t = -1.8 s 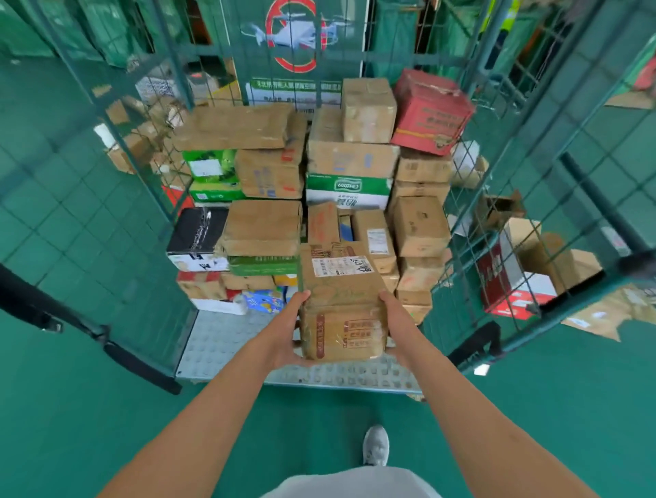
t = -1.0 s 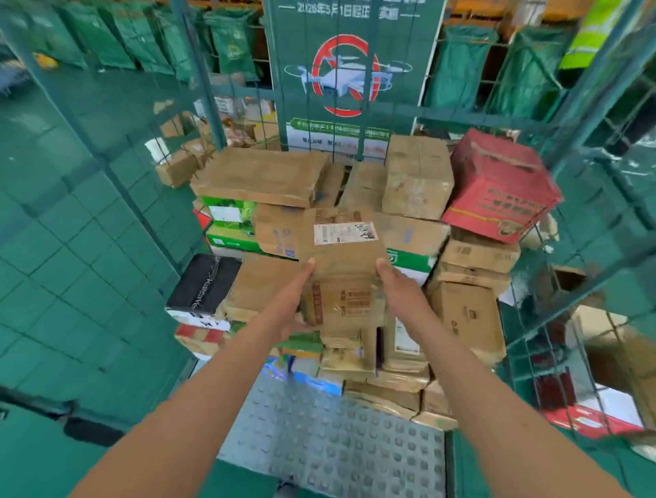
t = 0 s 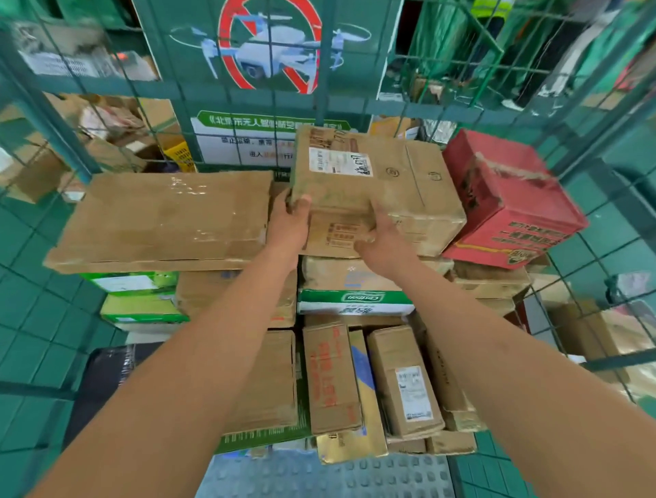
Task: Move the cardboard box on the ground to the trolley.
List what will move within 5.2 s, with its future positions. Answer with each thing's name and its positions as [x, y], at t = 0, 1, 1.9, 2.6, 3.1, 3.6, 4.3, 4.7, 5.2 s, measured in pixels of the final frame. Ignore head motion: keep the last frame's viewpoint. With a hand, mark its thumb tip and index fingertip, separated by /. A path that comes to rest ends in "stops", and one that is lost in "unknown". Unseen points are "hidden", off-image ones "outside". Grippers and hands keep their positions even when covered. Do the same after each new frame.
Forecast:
left hand: [305, 194]/[293, 189] outside unknown
right hand: [357, 241]/[374, 198] outside unknown

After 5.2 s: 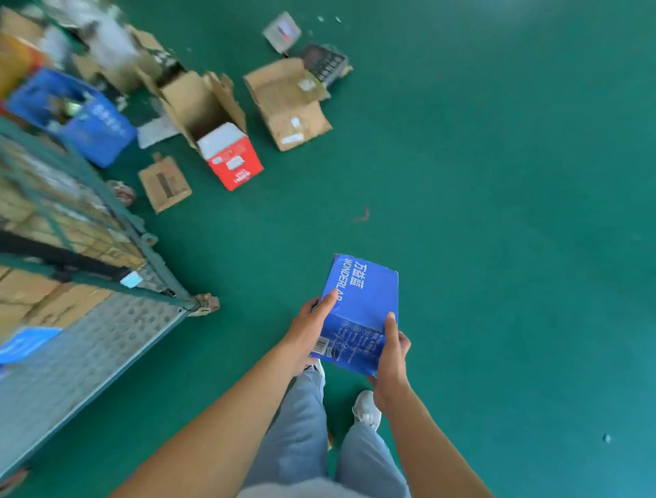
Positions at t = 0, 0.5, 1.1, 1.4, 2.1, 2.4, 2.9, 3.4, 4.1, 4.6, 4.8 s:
blue Wonderlab box: [358, 313] [206, 346] outside outside outside outside outside outside outside outside outside
left hand: [336, 290]/[330, 303] [159, 379]/[178, 375] outside outside outside outside outside outside outside outside outside
right hand: [388, 314]/[382, 330] [219, 348]/[240, 337] outside/[11, 402] outside outside outside outside outside outside outside outside

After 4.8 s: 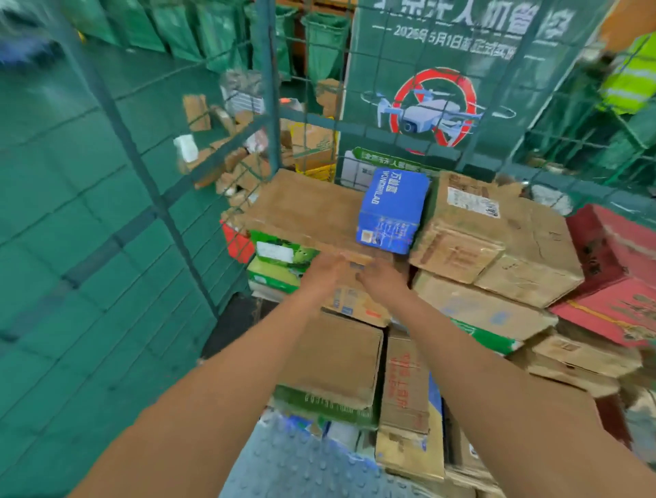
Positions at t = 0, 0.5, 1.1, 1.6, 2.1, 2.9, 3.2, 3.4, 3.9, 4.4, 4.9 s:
left hand: [345, 259]/[346, 264] outside outside unknown
right hand: [361, 276]/[366, 269] [276, 494]/outside outside outside outside outside outside outside outside outside outside

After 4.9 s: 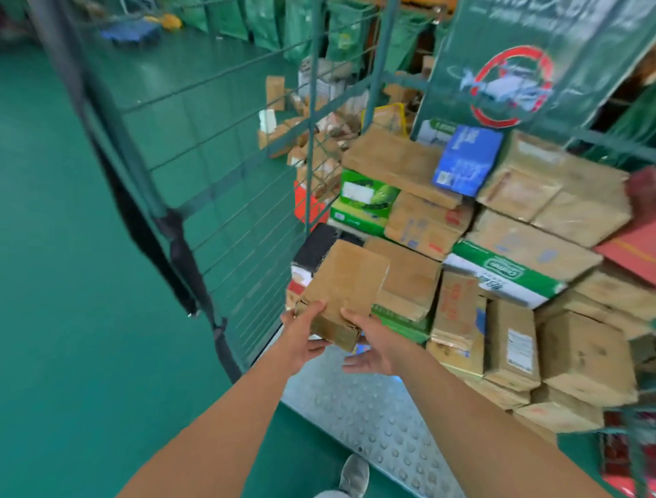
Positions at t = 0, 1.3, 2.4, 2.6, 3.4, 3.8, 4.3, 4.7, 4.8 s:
small plain cardboard box: [343, 291] [420, 142] [425, 146] [425, 146] hidden hidden hidden hidden hidden
left hand: [328, 304]/[311, 312] [402, 148]/[399, 157] [365, 225]/[358, 221] [343, 264]/[340, 260] outside outside unknown
right hand: [337, 308]/[353, 319] [431, 153]/[423, 172] [386, 226]/[380, 232] [364, 261]/[358, 265] [202, 462]/[202, 466] outside outside unknown

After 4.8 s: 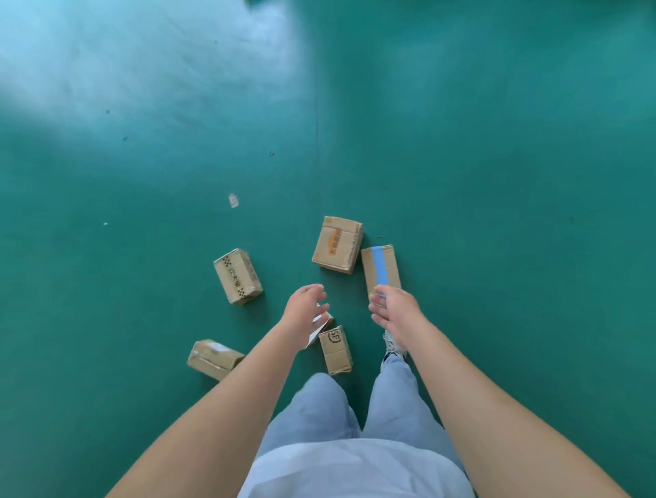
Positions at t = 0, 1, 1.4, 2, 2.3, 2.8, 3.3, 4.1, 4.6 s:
cardboard box with orange logo: [337, 244] [337, 244] [340, 246] [304, 266] [268, 279] [215, 352] outside outside outside
left hand: [321, 289]/[324, 290] [316, 256]/[308, 255] [321, 260]/[319, 262] [268, 245]/[281, 261] [220, 261]/[246, 276] [150, 388]/[186, 377] outside outside unknown
right hand: [377, 290]/[374, 292] [347, 265]/[348, 268] [341, 264]/[353, 267] [308, 242]/[316, 260] [267, 244]/[285, 265] [198, 316]/[232, 317] outside outside unknown

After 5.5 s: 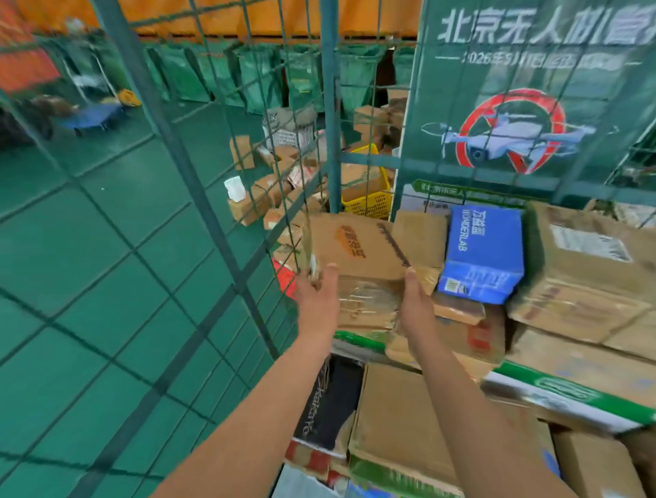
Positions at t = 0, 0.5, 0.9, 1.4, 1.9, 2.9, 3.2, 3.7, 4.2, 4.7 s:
cardboard box with orange logo: [357, 269] [353, 243] [358, 222] [355, 228] [355, 228] hidden hidden hidden hidden hidden
left hand: [332, 263]/[313, 265] [314, 221]/[308, 236] [358, 238]/[346, 238] [308, 305]/[307, 307] outside unknown
right hand: [413, 266]/[400, 277] [385, 255]/[388, 253] [367, 258]/[387, 248] [325, 313]/[326, 318] outside unknown

